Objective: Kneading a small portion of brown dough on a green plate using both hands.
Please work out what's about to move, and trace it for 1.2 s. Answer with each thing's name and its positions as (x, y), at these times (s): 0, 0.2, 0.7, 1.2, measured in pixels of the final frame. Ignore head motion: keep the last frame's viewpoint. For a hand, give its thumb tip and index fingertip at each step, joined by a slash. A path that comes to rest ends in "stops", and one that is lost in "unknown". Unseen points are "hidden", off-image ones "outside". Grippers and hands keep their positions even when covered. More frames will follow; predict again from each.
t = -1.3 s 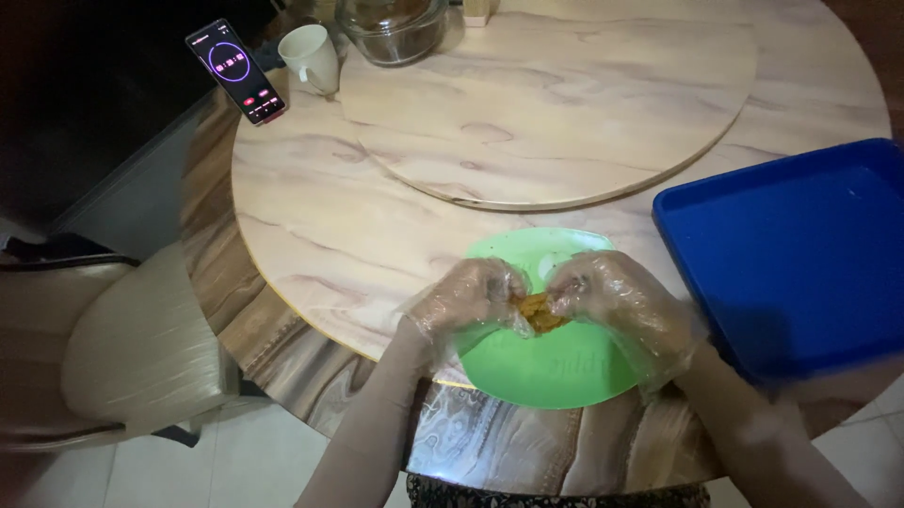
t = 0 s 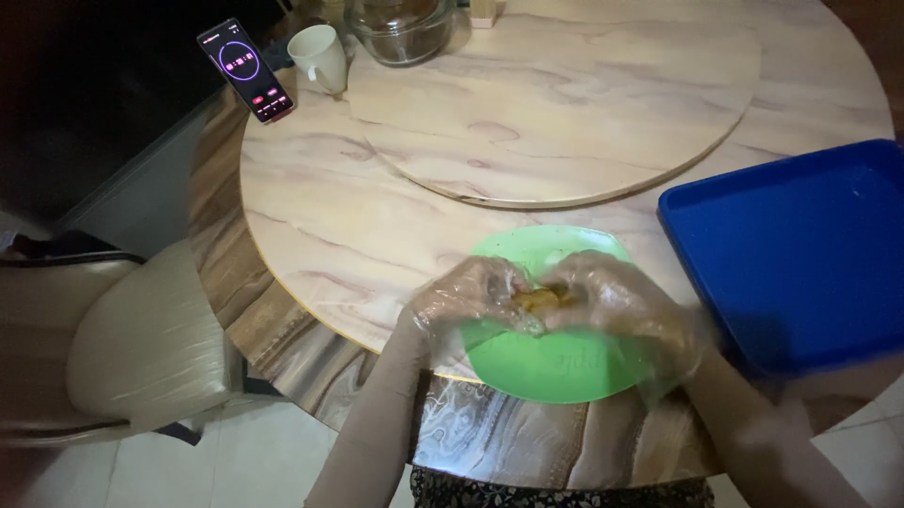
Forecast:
right hand: (534, 324)/(529, 287) (538, 336)/(534, 292) (547, 319)/(552, 304) (540, 310)/(535, 290)

